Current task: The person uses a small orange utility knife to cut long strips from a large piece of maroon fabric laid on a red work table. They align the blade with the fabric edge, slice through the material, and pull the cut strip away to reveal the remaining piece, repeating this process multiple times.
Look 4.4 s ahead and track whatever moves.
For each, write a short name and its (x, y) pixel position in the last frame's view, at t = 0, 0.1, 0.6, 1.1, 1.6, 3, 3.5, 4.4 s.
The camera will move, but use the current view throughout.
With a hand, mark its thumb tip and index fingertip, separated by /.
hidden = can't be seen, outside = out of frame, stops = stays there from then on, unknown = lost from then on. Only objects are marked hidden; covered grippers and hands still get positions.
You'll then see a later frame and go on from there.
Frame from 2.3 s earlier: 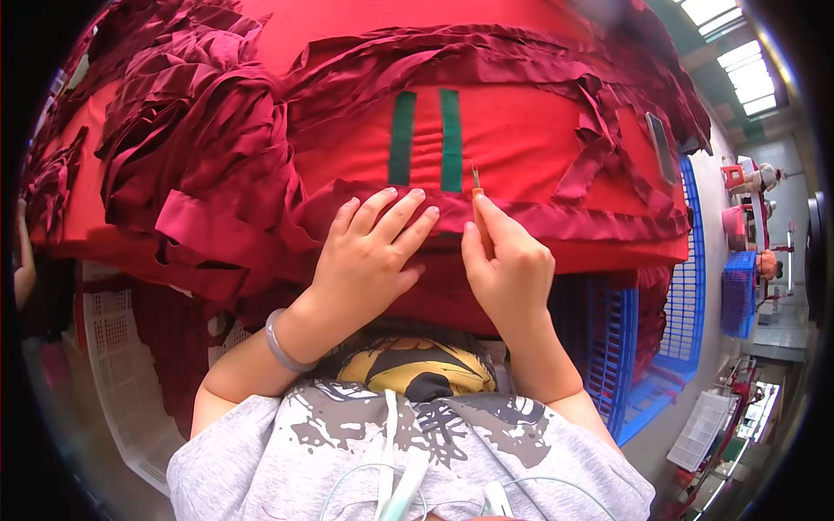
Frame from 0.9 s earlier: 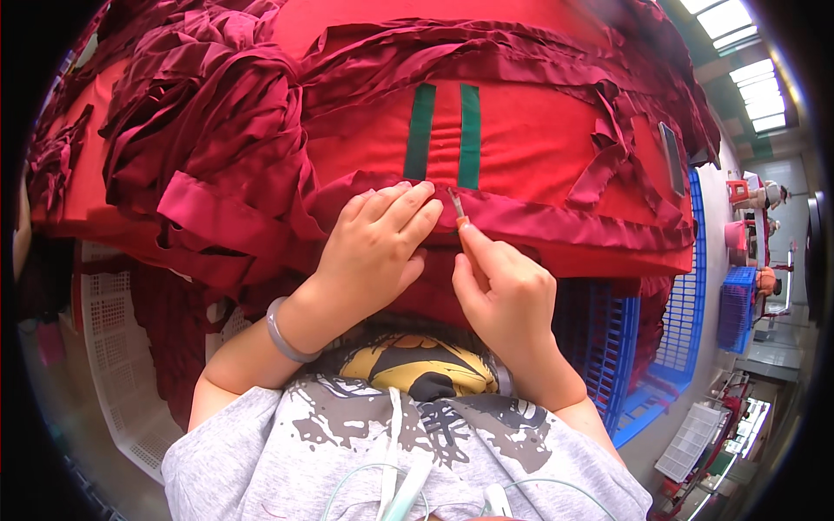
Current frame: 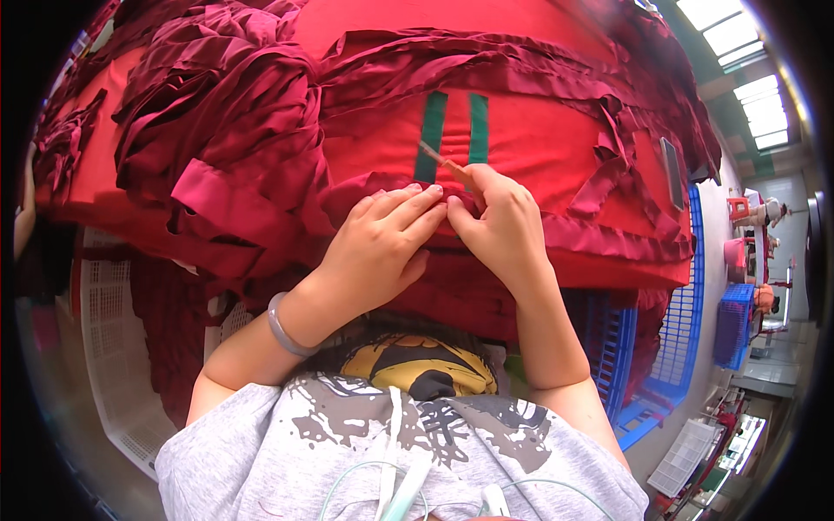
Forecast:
small orange cutting tool: (453, 168) (445, 173) (617, 213) (577, 248) hidden hidden hidden (461, 241)
maroon fabric strip: (450, 202) (449, 205) (394, 261) hidden hidden hidden hidden hidden
maroon fabric strip: hidden hidden hidden (444, 68) (496, 159) (513, 225) (512, 236) (484, 225)
left hand: (419, 251)/(443, 205) (418, 251)/(444, 205) (199, 156)/(209, 159) (412, 107)/(412, 91) (411, 200)/(409, 179) (398, 174)/(392, 152) (337, 183)/(346, 165) (409, 250)/(436, 211)
right hand: (464, 198)/(468, 188) (460, 188)/(465, 188) (601, 214)/(593, 215) (558, 242)/(560, 243) (515, 243)/(490, 275) (700, 262)/(699, 271) (682, 267)/(688, 255) (463, 268)/(469, 237)

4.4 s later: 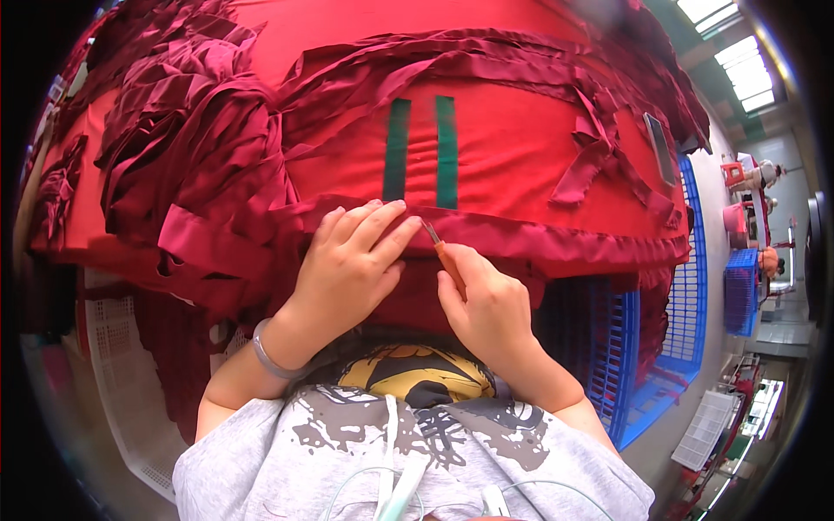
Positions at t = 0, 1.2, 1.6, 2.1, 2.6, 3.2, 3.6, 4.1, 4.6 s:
small orange cutting tool: (440, 249) (451, 244) (474, 216) (457, 218) (466, 208) (448, 248) (445, 199) (437, 208) (544, 218)
maroon fabric strip: (463, 229) (464, 226) (452, 225) (434, 223) (438, 219) (454, 224) (429, 219) (421, 223) (398, 260)
left hand: (391, 263)/(412, 221) (401, 261)/(428, 222) (404, 266)/(426, 224) (398, 263)/(412, 224) (402, 266)/(414, 223) (402, 269)/(421, 229) (400, 267)/(422, 229) (397, 265)/(421, 230) (298, 244)/(299, 241)
right hand: (445, 276)/(448, 244) (453, 265)/(455, 243) (472, 243)/(477, 221) (454, 241)/(459, 215) (460, 229)/(468, 207) (453, 264)/(454, 243) (442, 214)/(445, 191) (435, 215)/(438, 207) (549, 193)/(537, 199)

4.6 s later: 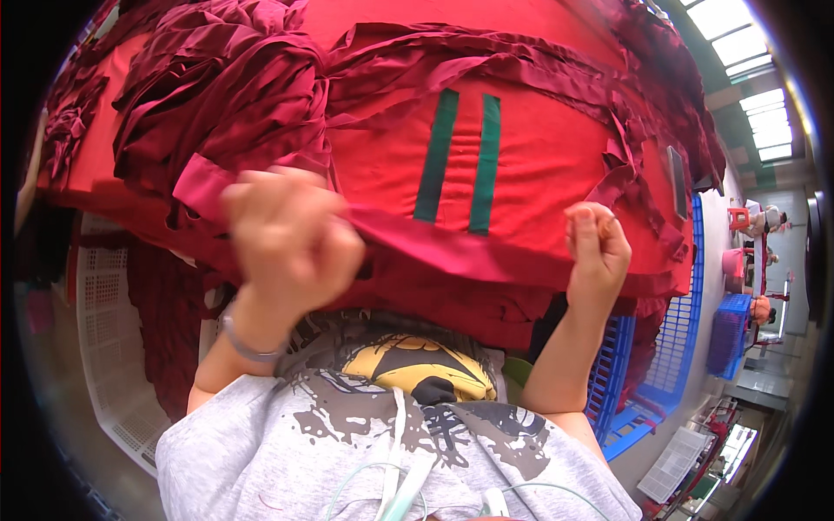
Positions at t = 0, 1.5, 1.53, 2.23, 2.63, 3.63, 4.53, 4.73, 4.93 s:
small orange cutting tool: (571, 229) (651, 219) (652, 221) (715, 307) hidden hidden hidden (646, 298) (642, 273)
maroon fabric strip: hidden (465, 244) (466, 242) (504, 234) (522, 215) (498, 261) (530, 238) (558, 248) (537, 241)
left hand: (328, 216)/(329, 212) (246, 407)/(251, 385) (242, 406)/(247, 385) (287, 166)/(281, 161) (389, 199)/(370, 185) (398, 208)/(389, 199) (371, 185)/(363, 173) (373, 186)/(366, 173) (397, 200)/(413, 175)
right hand: (579, 206)/(566, 210) (638, 209)/(643, 206) (638, 208)/(642, 208) (710, 292)/(699, 300) (694, 283)/(696, 272) (681, 309)/(682, 301) (677, 288)/(676, 287) (643, 284)/(651, 285) (628, 276)/(649, 259)

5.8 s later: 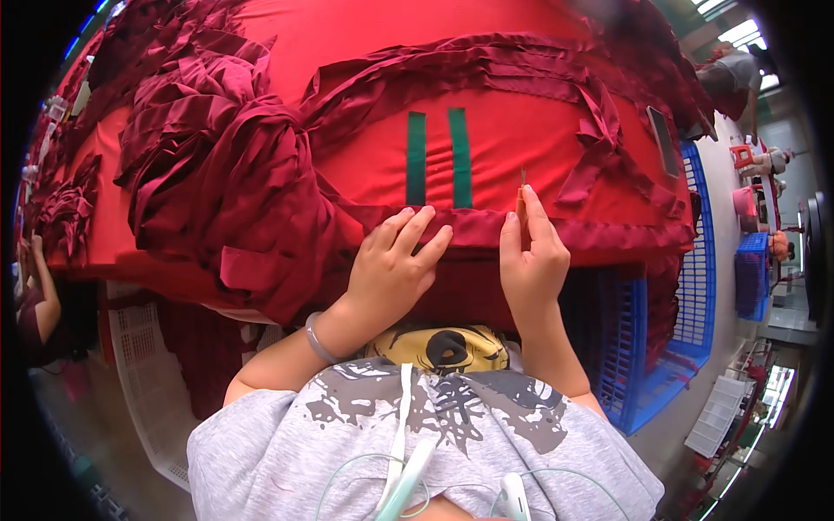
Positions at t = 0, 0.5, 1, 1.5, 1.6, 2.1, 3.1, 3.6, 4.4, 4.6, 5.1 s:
small orange cutting tool: (521, 199) (450, 223) (462, 235) (475, 213) (478, 218) (475, 209) (486, 170) (547, 218) (534, 259) (502, 273) (716, 250)
maroon fabric strip: (476, 228) (481, 223) (484, 227) (464, 227) (463, 227) (464, 228) (473, 228) (284, 234) hidden hidden hidden
maroon fabric strip: hidden hidden hidden hidden hidden hidden hidden hidden (478, 190) (487, 222) (516, 264)
left hand: (428, 264)/(446, 229) (426, 257)/(438, 222) (424, 261)/(448, 229) (424, 265)/(450, 233) (423, 265)/(449, 234) (423, 266)/(450, 232) (424, 262)/(449, 233) (212, 154)/(203, 150) (414, 237)/(402, 227) (395, 309)/(402, 296) (350, 298)/(353, 279)
right hand: (500, 221)/(511, 191) (455, 248)/(456, 218) (470, 262)/(468, 231) (474, 244)/(476, 213) (477, 249)/(479, 215) (480, 238)/(479, 207) (482, 183)/(482, 182) (530, 213)/(541, 233) (501, 253)/(490, 289) (479, 254)/(454, 267) (714, 221)/(709, 207)

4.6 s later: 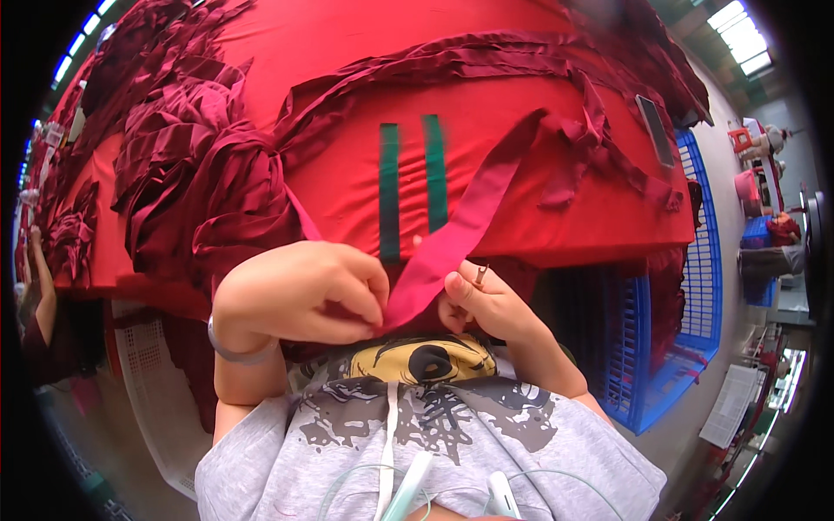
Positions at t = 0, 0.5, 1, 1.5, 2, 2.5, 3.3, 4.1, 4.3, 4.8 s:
small orange cutting tool: (477, 284) (715, 239) hidden hidden hidden (624, 184) (439, 242) (429, 241) (425, 231) (434, 234)
maroon fabric strip: (456, 234) (493, 273) (489, 272) (495, 257) (496, 232) (498, 228) (458, 230) (448, 227) stops
left hand: (364, 327)/(371, 314) (321, 318)/(323, 300) (341, 249)/(331, 249) (327, 231)/(319, 237) (335, 220)/(319, 222) (338, 226)/(331, 213) (425, 292)/(417, 234) (426, 287)/(409, 231) (425, 284)/(407, 231) (427, 285)/(417, 234)
right hand: (451, 267)/(429, 281) (710, 209)/(705, 195) (682, 208)/(673, 202) (690, 216)/(690, 220) (693, 221)/(689, 219) (606, 192)/(624, 171) (441, 274)/(440, 244) (439, 270)/(433, 240) (434, 262)/(429, 234) (444, 263)/(437, 235)

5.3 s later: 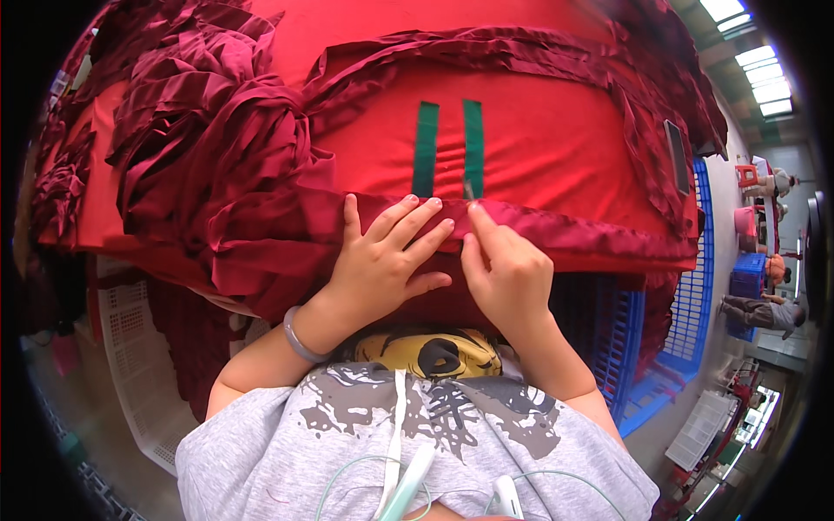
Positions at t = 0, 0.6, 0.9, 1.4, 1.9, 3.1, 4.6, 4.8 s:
small orange cutting tool: (472, 203) (454, 177) (443, 197) (585, 236) (549, 277) hidden hidden (657, 215)
maroon fabric strip: (463, 219) (453, 213) (449, 216) (403, 255) hidden hidden hidden hidden
maroon fabric strip: hidden hidden hidden hidden (423, 48) (551, 208) (481, 221) (524, 225)
left hand: (445, 279)/(447, 223) (444, 278)/(449, 224) (442, 277)/(447, 223) (288, 191)/(266, 218) (381, 84)/(362, 61) (341, 304)/(337, 275) (288, 188)/(284, 121) (402, 260)/(424, 208)
right hand: (473, 238)/(476, 205) (468, 198)/(471, 195) (459, 207)/(460, 202) (561, 210)/(579, 245) (520, 252)/(544, 278) (708, 170)/(693, 151) (703, 233)/(704, 236) (649, 218)/(661, 207)

